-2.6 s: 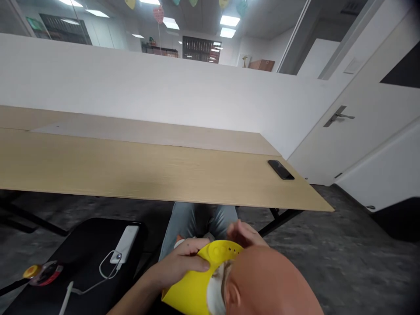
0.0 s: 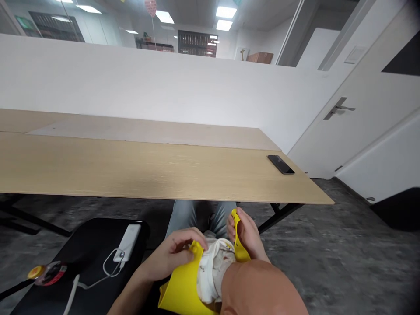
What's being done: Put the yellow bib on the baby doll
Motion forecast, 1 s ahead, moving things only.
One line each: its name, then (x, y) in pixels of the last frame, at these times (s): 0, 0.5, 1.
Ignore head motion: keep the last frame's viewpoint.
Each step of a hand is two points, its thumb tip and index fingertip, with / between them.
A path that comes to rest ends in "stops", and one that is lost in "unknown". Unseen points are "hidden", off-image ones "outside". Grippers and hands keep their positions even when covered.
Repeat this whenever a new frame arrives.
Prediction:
yellow bib with orange pocket: (185, 284) (194, 305) (193, 299)
left hand: (201, 256)/(207, 256) (202, 297)/(220, 247) (210, 267)/(222, 252)

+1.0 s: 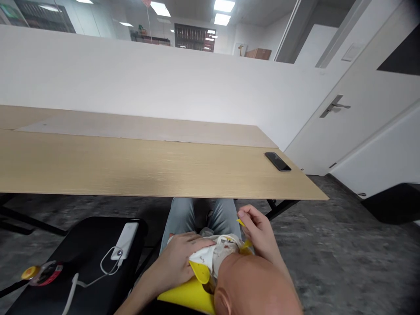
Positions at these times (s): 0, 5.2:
baby doll in white pajamas: (240, 280) (211, 140)
yellow bib with orange pocket: (192, 295) (213, 167)
left hand: (208, 263)/(219, 248) (202, 137)/(199, 144)

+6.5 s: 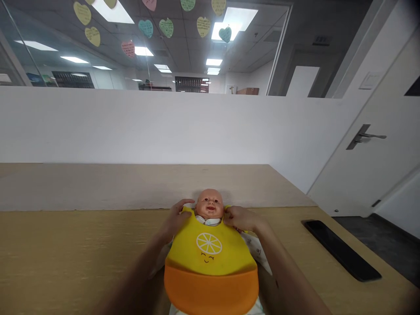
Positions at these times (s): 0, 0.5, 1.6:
yellow bib with orange pocket: (210, 260) (212, 254) (215, 252)
left hand: (191, 214)/(195, 203) (195, 214)/(195, 216) (194, 216)/(194, 218)
right hand: (229, 224)/(228, 223) (233, 213)/(231, 216) (230, 216)/(230, 220)

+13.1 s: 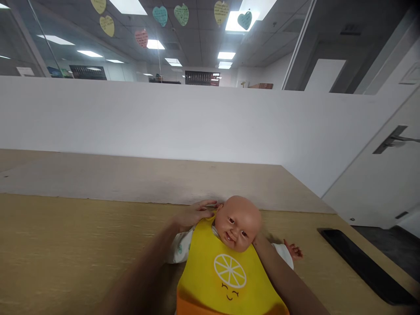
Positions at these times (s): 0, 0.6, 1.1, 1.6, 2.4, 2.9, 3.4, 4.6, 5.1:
baby doll in white pajamas: (236, 227) (227, 221) (222, 216) stops
left hand: (217, 212)/(219, 203) (218, 209)/(221, 218) (214, 206)/(207, 220) stops

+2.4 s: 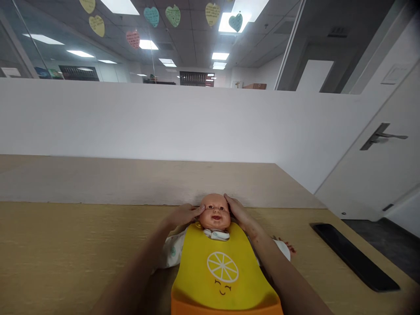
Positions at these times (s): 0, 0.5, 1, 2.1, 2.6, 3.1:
right hand: (223, 195)/(217, 200) (223, 195)/(217, 201) (230, 197)/(227, 203) (242, 219)/(239, 218) (234, 215)/(236, 220) (231, 239)/(233, 239)

